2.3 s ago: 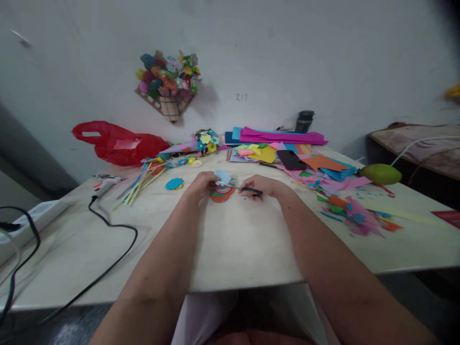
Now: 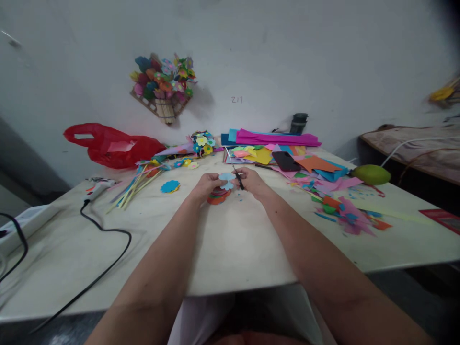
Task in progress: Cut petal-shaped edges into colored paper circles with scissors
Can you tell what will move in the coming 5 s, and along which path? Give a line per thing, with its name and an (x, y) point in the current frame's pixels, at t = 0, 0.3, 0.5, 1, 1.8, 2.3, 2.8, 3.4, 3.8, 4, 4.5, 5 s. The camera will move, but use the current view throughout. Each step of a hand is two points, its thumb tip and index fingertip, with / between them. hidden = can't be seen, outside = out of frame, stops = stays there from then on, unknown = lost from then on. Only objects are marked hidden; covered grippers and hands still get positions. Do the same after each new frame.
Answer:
light blue paper circle: (227, 179) (219, 172) (216, 170) (215, 169) (217, 169) (217, 169) (217, 169) (216, 169) (214, 170) stops
left hand: (230, 183)/(225, 184) (223, 173)/(217, 177) (220, 170)/(215, 173) (219, 170)/(214, 172) (220, 170)/(216, 170) (220, 171)/(216, 170) (219, 171)/(216, 170) (219, 171)/(216, 170) (218, 171)/(215, 170) (217, 172)/(215, 170) stops
right hand: (227, 180)/(232, 174) (229, 177)/(233, 178) (229, 177)/(231, 182) (226, 179)/(230, 186) (224, 179)/(229, 186) (224, 178)/(228, 185) (225, 178)/(229, 185) (224, 180)/(229, 185) (225, 181)/(230, 187) stops

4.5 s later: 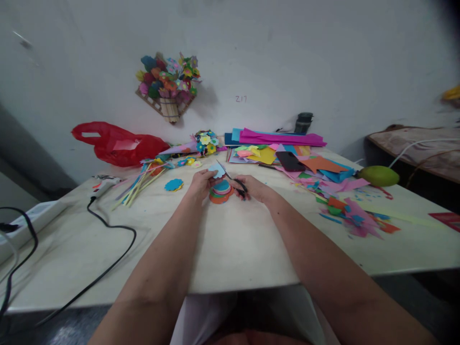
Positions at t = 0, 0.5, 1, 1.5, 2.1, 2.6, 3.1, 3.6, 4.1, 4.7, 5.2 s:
light blue paper circle: (216, 171) (216, 172) (216, 172) (216, 173) (213, 171) (217, 178) (218, 180) (220, 184) stops
black-handled scissors: (233, 179) (233, 180) (233, 181) (234, 182) (239, 182) (242, 188) (242, 191) stops
left hand: (220, 171)/(217, 170) (218, 172)/(217, 171) (218, 173)/(217, 171) (218, 173)/(217, 172) (214, 171)/(213, 170) (217, 179)/(215, 179) (217, 182)/(215, 180) (219, 185)/(218, 184) stops
right hand: (228, 182)/(233, 188) (227, 183)/(234, 189) (228, 185)/(234, 189) (229, 183)/(235, 190) (236, 187)/(242, 191) (240, 196)/(243, 196) (240, 201)/(241, 198) stops

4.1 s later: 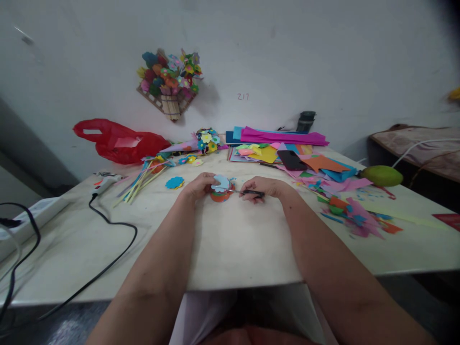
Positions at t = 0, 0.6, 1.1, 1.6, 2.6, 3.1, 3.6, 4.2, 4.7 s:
light blue paper circle: (221, 183) (222, 184) (221, 183) (221, 182) (221, 182) (221, 182) (217, 177) (213, 172) (213, 170)
black-handled scissors: (241, 193) (241, 192) (241, 192) (241, 191) (241, 190) (241, 190) (240, 191) (244, 183) (240, 180)
left hand: (219, 185)/(220, 183) (221, 185)/(220, 184) (219, 186)/(221, 185) (219, 184)/(220, 183) (219, 184)/(220, 182) (220, 183)/(220, 182) (217, 178)/(216, 178) (213, 173)/(211, 171) (214, 171)/(212, 169)
right hand: (240, 201)/(241, 200) (239, 201)/(242, 200) (239, 202)/(242, 200) (239, 200)/(242, 199) (239, 201)/(241, 199) (238, 201)/(241, 199) (237, 201)/(241, 199) (242, 188)/(246, 191) (237, 185)/(244, 190)

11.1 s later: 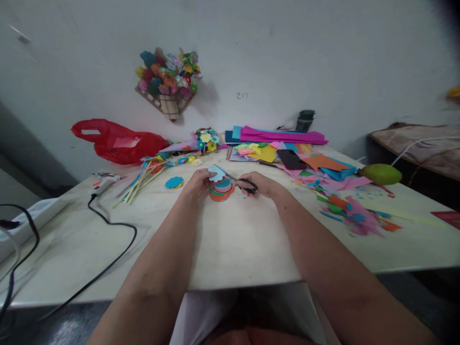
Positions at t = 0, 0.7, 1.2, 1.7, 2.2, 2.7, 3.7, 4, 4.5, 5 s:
light blue paper circle: (216, 173) (217, 174) (218, 173) (219, 171) (223, 168) (224, 169) (226, 166) (226, 167) (229, 167) (235, 173)
black-handled scissors: (236, 180) (236, 180) (236, 180) (236, 178) (237, 174) (237, 173) (236, 173) (236, 174) (244, 171) (249, 165)
left hand: (217, 174)/(218, 171) (217, 176)/(217, 173) (218, 174)/(219, 171) (219, 172)/(219, 169) (223, 169)/(218, 169) (224, 168)/(217, 172) (226, 169)/(227, 174) (226, 169)/(225, 175) (228, 169)/(227, 174) (236, 173)/(231, 177)
right hand: (234, 185)/(242, 190) (234, 187)/(242, 191) (235, 184)/(239, 188) (234, 181)/(238, 187) (233, 176)/(236, 182) (233, 175)/(234, 181) (228, 172)/(234, 180) (226, 172)/(234, 180) (231, 169)/(238, 174) (237, 170)/(243, 166)

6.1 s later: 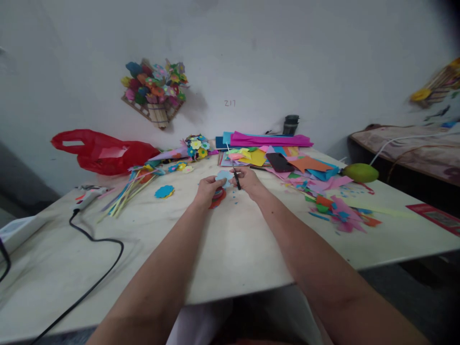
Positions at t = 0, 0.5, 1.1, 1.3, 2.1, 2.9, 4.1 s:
light blue paper circle: (225, 178) (215, 173) (216, 175) (216, 176) (216, 176) (216, 176) (219, 172)
left hand: (229, 179)/(222, 183) (220, 174)/(216, 176) stops
right hand: (225, 176)/(231, 172) (230, 176)/(234, 182) (229, 184)/(232, 190) (229, 185)/(233, 190) (229, 185)/(232, 191) (229, 186)/(232, 190) (226, 178)/(228, 183)

